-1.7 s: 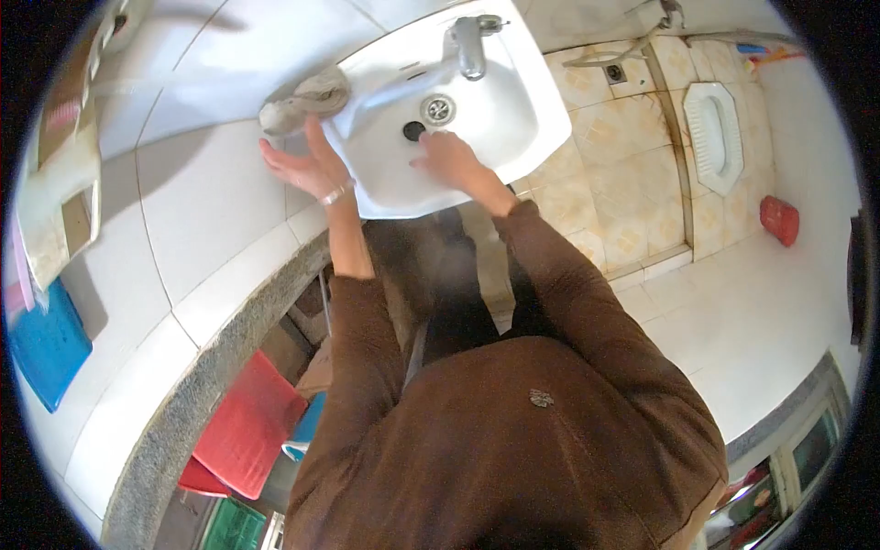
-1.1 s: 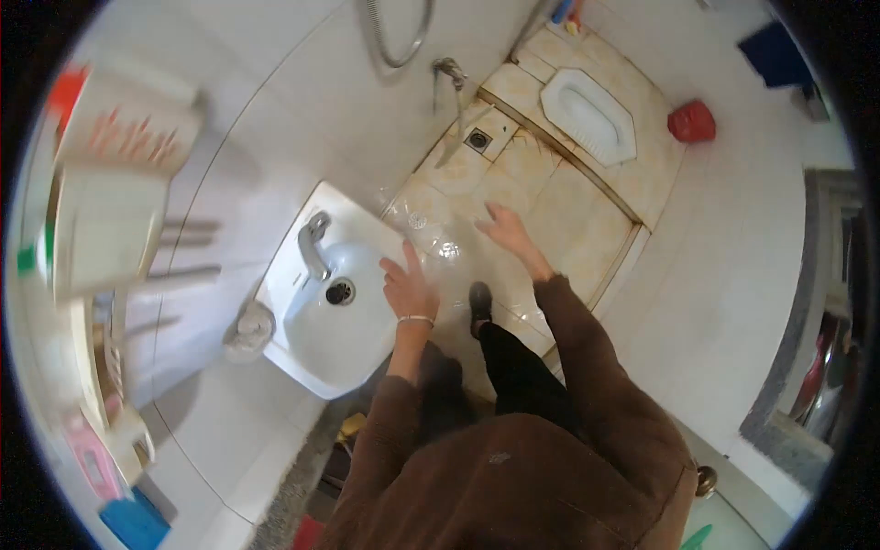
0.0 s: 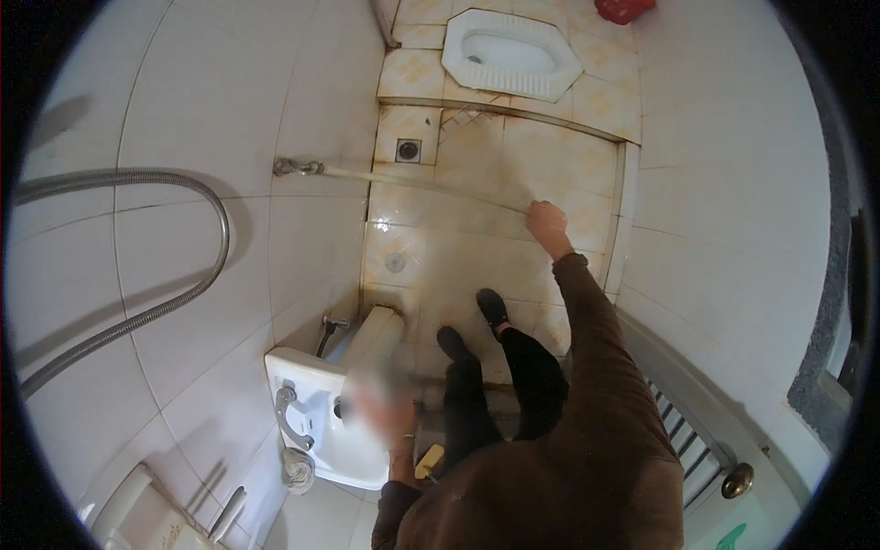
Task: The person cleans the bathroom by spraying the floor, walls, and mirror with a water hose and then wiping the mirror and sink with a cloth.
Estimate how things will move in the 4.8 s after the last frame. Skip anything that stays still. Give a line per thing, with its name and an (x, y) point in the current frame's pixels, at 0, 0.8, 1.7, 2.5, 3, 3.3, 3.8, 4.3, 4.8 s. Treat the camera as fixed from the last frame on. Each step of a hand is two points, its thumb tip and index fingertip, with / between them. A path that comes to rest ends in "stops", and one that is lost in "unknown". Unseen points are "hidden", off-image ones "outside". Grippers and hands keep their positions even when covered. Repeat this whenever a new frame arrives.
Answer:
pale yellow water hose: (433, 188) (488, 200) (476, 252) (496, 291) (498, 297) (485, 313) (470, 324) (476, 323) (413, 311)
left hand: (390, 387)/(364, 378) (294, 190)/(301, 156) (544, 300)/(560, 268) (526, 312)/(544, 297) (515, 315)/(534, 302) (496, 330)/(512, 314) (487, 334)/(500, 326) (502, 343)/(519, 333) (481, 338)/(489, 329)
right hand: (532, 213)/(532, 212) (582, 234)/(588, 218) (567, 280)/(577, 262) (683, 280)/(684, 274) (695, 263)/(702, 253) (650, 300)/(653, 296) (631, 302)/(636, 295) (637, 288)/(642, 281) (607, 264)/(605, 264)

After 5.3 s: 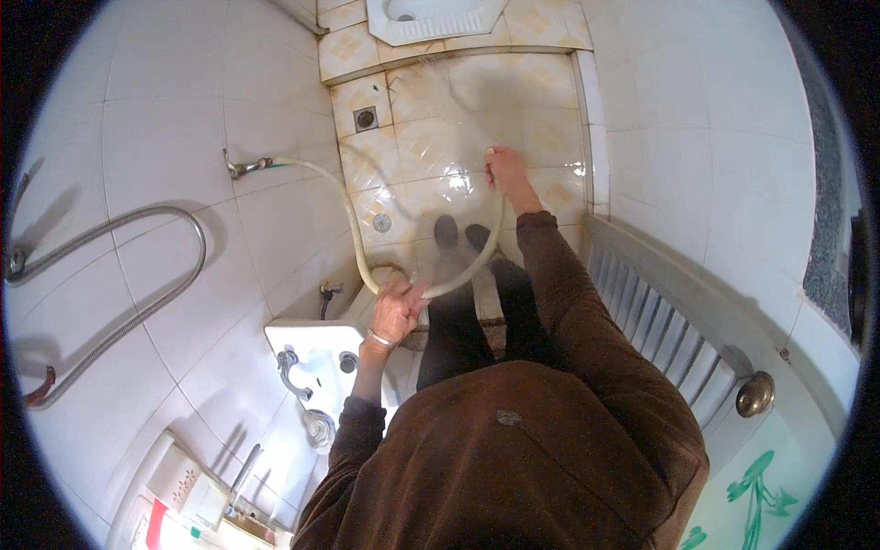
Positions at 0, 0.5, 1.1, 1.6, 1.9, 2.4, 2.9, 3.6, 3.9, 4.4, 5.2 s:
pale yellow water hose: (374, 286) (354, 304) (356, 295) (362, 296) (370, 307) (422, 196) (469, 83) (465, 118) (456, 137) (471, 165) (462, 159)
left hand: (423, 302)/(426, 285) (400, 330)/(397, 318) (406, 308)/(397, 298) (410, 307)/(398, 298) (407, 312)/(402, 297) (468, 174)/(462, 166) (509, 69)/(495, 82) (473, 60)/(460, 64) (475, 74)/(464, 85) (468, 107)/(465, 118) (448, 106)/(447, 116)
right hand: (484, 157)/(485, 158) (434, 189)/(430, 182) (439, 171)/(436, 170) (421, 167)/(422, 168) (409, 150)/(406, 152) (343, 87)/(329, 86) (339, 125)/(326, 136) (358, 144)/(349, 149) (385, 187)/(375, 199) (387, 232)/(385, 231) (361, 209)/(357, 208)

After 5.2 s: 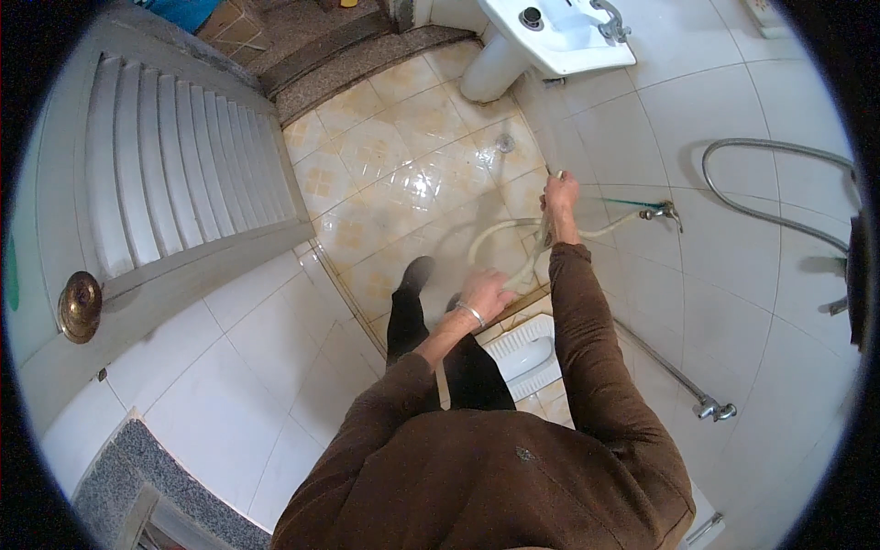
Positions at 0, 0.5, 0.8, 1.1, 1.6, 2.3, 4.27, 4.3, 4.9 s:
pale yellow water hose: (476, 247) (476, 247) (510, 240) (505, 240) (539, 223) (527, 223) (522, 262) (518, 259) (533, 256)
louvered door with brass knob: (131, 179) (131, 179) (131, 179) (131, 179) (131, 179) (131, 179) (107, 232) (102, 236) (99, 225)
left hand: (508, 294)/(505, 285) (511, 288)/(510, 274) (510, 274)/(507, 260) (506, 272)/(502, 260) (495, 270)/(487, 262) (485, 271)/(479, 262) (63, 312)/(74, 312) (64, 312)/(74, 311) (76, 292)/(74, 290)
right hand: (550, 175)/(553, 174) (520, 161)/(523, 153) (503, 146)/(503, 141) (477, 145)/(481, 129) (431, 160)/(436, 151) (412, 174)/(410, 157) (435, 264)/(430, 252) (430, 268)/(425, 256) (383, 273)/(372, 254)

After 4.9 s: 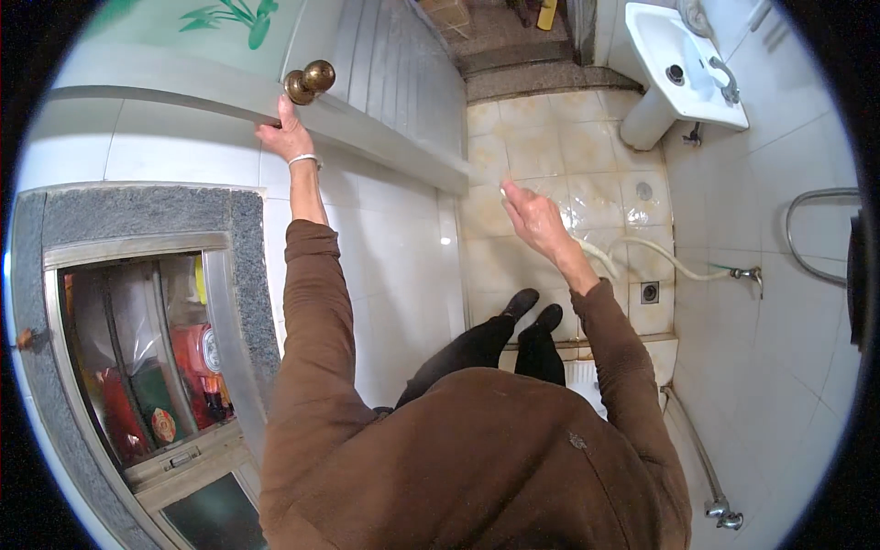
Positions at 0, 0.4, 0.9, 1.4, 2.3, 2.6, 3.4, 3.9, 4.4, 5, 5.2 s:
pale yellow water hose: (626, 241) (633, 262) (624, 244) (627, 260) (625, 276) (652, 303) (663, 299) (655, 287) (652, 287) (632, 246) (623, 251)
louvered door with brass knob: (330, 69) (334, 65) (319, 69) (315, 84) (338, 92) (393, 49) (492, 54) (479, 93) stops
left hand: (286, 93)/(276, 99) (284, 96)/(268, 104) (269, 105)/(266, 117) (270, 112)/(259, 117) (281, 78)/(270, 86) (392, 26)/(365, 23) (530, 10)/outside (491, 210)/(492, 198) (421, 301)/(419, 299) (292, 267)/(280, 260) (271, 274)/(264, 268)
right hand: (511, 203)/(509, 186) (531, 202)/(530, 184) (531, 235)/(528, 221) (549, 243)/(552, 230) (543, 267)/(538, 248) (580, 271)/(583, 250) (609, 323)/(617, 312) (605, 292)/(613, 281) (596, 285)/(600, 272) (562, 211)/(565, 206) (554, 215)/(556, 202)

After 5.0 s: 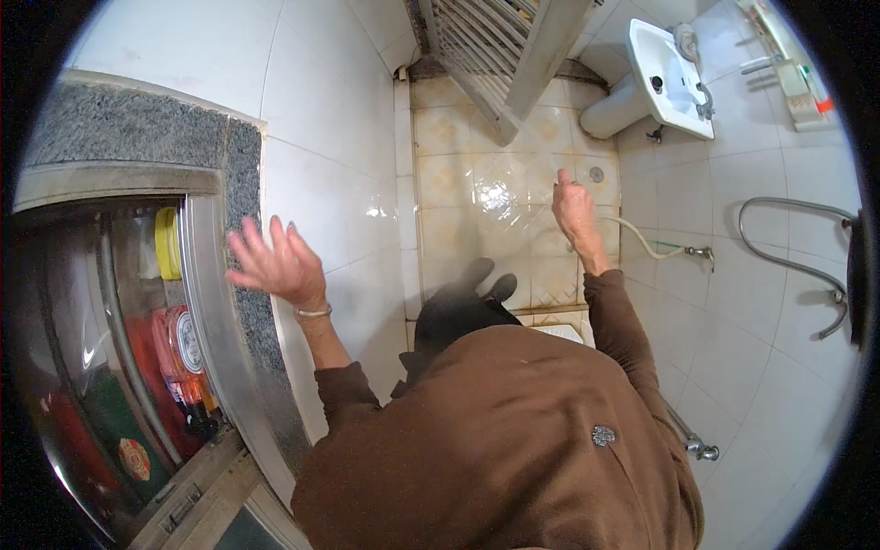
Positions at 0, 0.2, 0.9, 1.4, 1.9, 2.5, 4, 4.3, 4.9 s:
pale yellow water hose: (622, 221) (619, 225) (607, 229) (606, 231) (615, 252) (614, 255) (614, 286) (599, 238) (598, 280)
left hand: (288, 225)/(275, 215) (265, 231)/(256, 224) (264, 255)/(261, 247) (259, 275)/(247, 258) (253, 316)/(223, 285) (252, 308)/(227, 282) (259, 301)/(234, 273) (255, 303)/(230, 275) (254, 308)/(227, 282)
right hand: (561, 186)/(563, 181) (557, 189)/(560, 177) (536, 202)/(535, 191) (532, 204)/(534, 198) (546, 229)/(549, 222) (538, 236)/(543, 231) (515, 244)/(519, 228) (519, 232)/(522, 222) (510, 326)/(508, 318)

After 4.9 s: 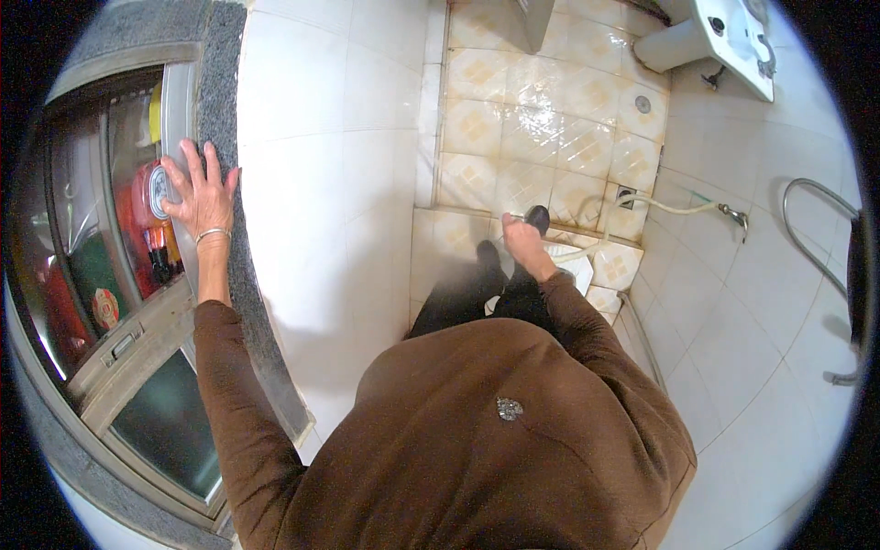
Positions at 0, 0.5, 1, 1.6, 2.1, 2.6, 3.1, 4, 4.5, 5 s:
pale yellow water hose: (616, 203) (613, 172) (616, 187) (626, 145) (622, 165) (616, 161) (618, 157) (610, 203) (609, 203) (643, 197)
right hand: (509, 227)/(510, 218) (533, 159)/(534, 153) (531, 154)/(534, 148) (530, 105)/(534, 98) (524, 113)/(528, 106) (528, 134)/(532, 127) (530, 119)/(533, 117) (558, 227)/(562, 225) (545, 238)/(546, 237) (600, 217)/(603, 217)

